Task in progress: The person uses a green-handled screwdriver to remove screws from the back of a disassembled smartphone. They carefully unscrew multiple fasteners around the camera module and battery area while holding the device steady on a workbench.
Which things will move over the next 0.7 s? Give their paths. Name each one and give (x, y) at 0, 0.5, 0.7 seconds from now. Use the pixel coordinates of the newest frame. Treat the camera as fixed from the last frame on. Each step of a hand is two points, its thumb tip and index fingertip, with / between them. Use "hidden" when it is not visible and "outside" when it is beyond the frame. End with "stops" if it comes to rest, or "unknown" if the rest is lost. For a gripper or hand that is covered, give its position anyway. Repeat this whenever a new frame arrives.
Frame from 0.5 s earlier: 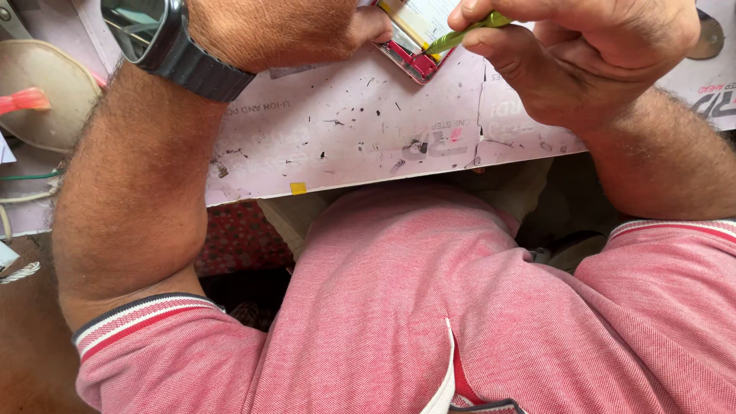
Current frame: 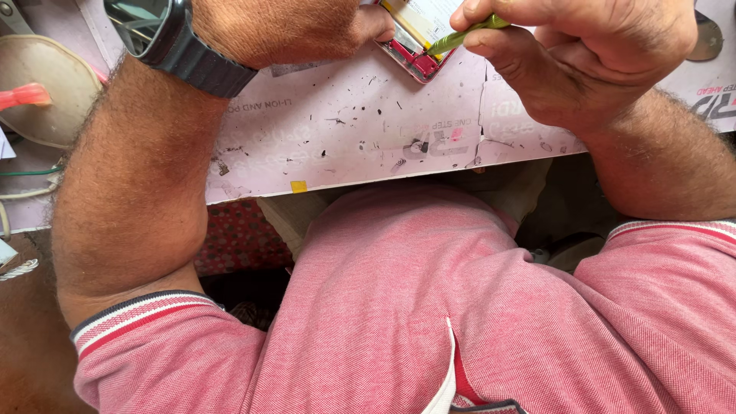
right hand: (475, 44)/(488, 10) (450, 81)/(447, 69) (434, 91)/(426, 86)

